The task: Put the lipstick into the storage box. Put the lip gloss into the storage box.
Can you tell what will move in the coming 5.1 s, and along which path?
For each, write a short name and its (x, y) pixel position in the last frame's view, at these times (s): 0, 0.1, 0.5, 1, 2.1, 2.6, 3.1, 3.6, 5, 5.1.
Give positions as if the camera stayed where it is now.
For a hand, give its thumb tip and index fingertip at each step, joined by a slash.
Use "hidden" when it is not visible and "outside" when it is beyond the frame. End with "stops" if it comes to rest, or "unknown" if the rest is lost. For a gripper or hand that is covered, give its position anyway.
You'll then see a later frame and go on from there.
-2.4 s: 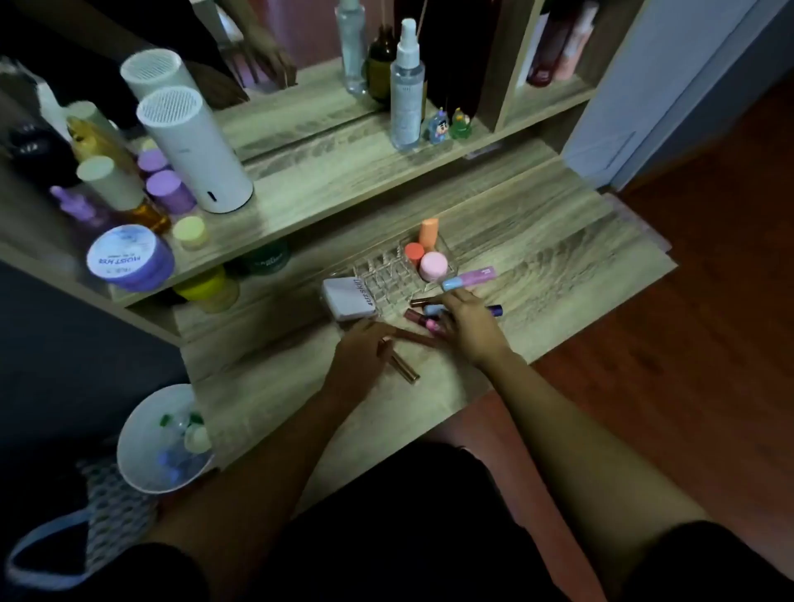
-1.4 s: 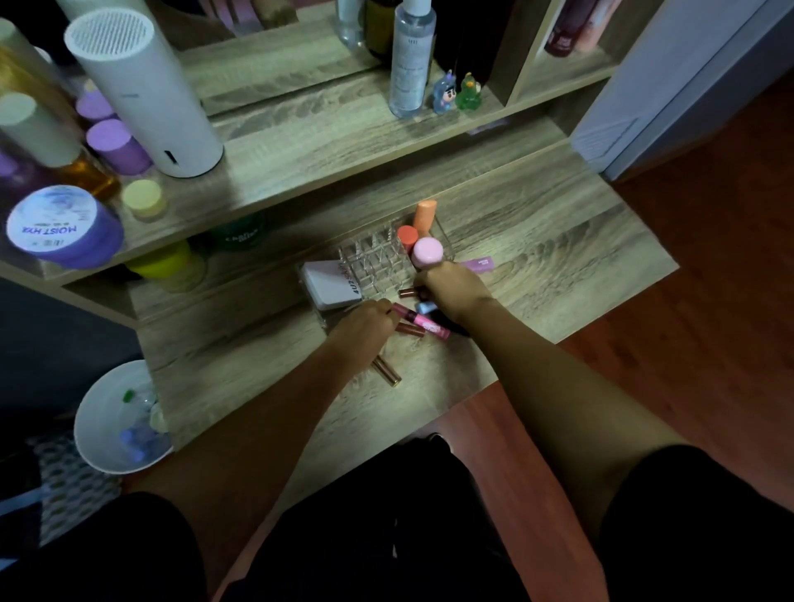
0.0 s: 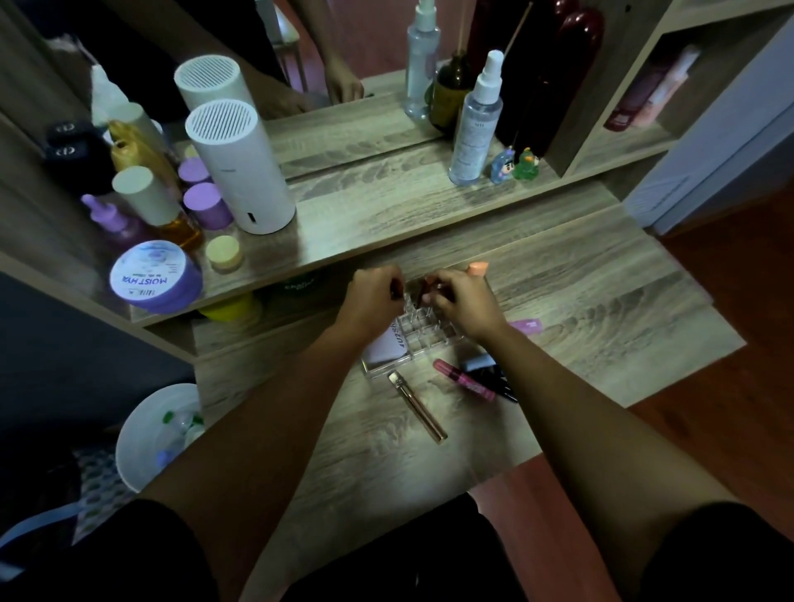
gold tube with silver cap: (418, 407) (418, 407) (418, 407) (418, 407) (402, 312) (405, 310) (412, 314) stops
pink lip gloss with red cap: (464, 380) (464, 380) (464, 380) (464, 380) (464, 281) (444, 283) stops
left hand: (397, 302)/(400, 289) (400, 301)/(403, 289) (405, 304)/(405, 291) (410, 348)/(405, 352) (399, 303)/(390, 299) (409, 315)/(401, 301) (419, 319)/(408, 306) (460, 360)/(458, 350) (466, 364)/(470, 346) (469, 365)/(470, 347)
right hand: (436, 297)/(425, 283) (437, 296)/(426, 285) (433, 300)/(424, 283) (449, 346)/(455, 335) (464, 282)/(471, 261) (448, 284)/(444, 266) (450, 299)/(445, 278) (518, 311)/(509, 298) (530, 335)/(518, 317) (533, 337)/(524, 319)

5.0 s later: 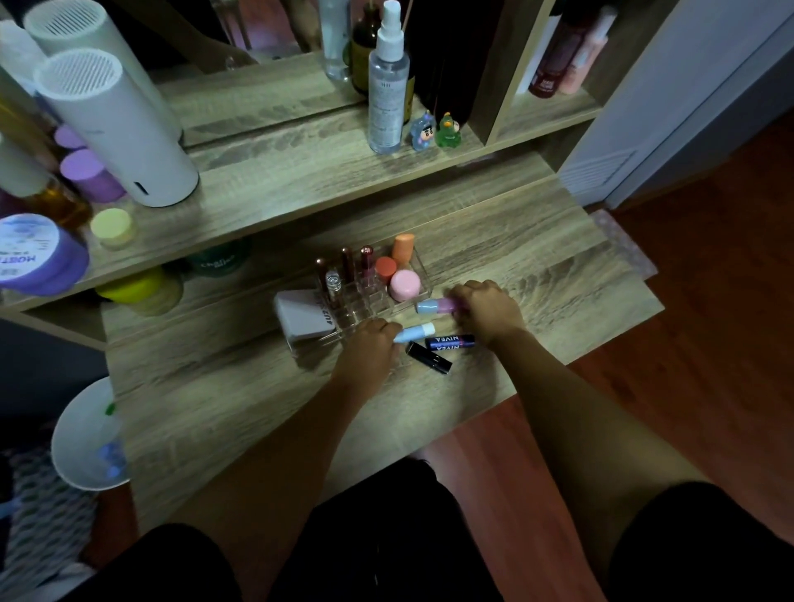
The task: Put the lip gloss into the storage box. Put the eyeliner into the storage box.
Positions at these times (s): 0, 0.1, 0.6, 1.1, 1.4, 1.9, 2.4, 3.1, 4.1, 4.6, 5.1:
light blue lip balm: (414, 333) (411, 331) (373, 308) hidden hidden hidden (351, 289) stops
purple lip gloss with blue cap: (440, 305) (444, 303) (408, 271) (378, 273) (373, 264) (376, 274) stops
black lipstick tube: (429, 359) (429, 359) (429, 359) (429, 359) (429, 359) (429, 359) (429, 359) (421, 356) (334, 314) (339, 314) (341, 314)
dark blue Nivea lip balm: (450, 341) (450, 341) (450, 341) (450, 341) (450, 341) (450, 341) (450, 341) (456, 334) (365, 305) (367, 310) (358, 302)
left hand: (396, 338)/(401, 320) (397, 338)/(399, 321) (367, 326)/(365, 302) (357, 332)/(357, 301) (358, 316)/(362, 291) (352, 298)/(355, 281) (379, 341)/(388, 330) (404, 360)/(412, 340) (338, 323)/(335, 305) (342, 321)/(341, 312) (345, 320)/(342, 311)
right hand: (460, 307)/(450, 290) (463, 309)/(456, 292) (407, 287)/(409, 269) (383, 286)/(379, 267) (384, 282)/(375, 260) (389, 288)/(377, 265) (417, 291)/(408, 272) (461, 346)/(455, 325) (361, 314)/(366, 307) (367, 319)/(365, 299) (361, 312)/(366, 295)

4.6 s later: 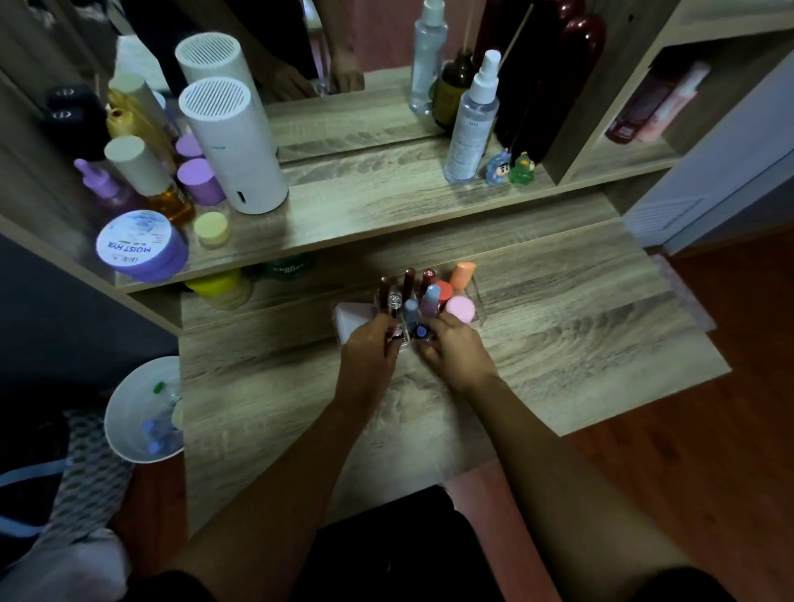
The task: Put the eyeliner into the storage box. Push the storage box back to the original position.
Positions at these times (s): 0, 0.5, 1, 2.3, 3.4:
clear acrylic storage box: (409, 314) (409, 314) (409, 314) (410, 315) (530, 271)
left hand: (397, 338)/(397, 329) (400, 338)/(398, 329) (399, 338)/(395, 327) (351, 343)/(351, 342) (479, 298)/(478, 300)
right hand: (420, 340)/(419, 320) (415, 332)/(421, 316) (414, 338)/(418, 320) (465, 329)/(489, 315) (583, 287)/(598, 277)

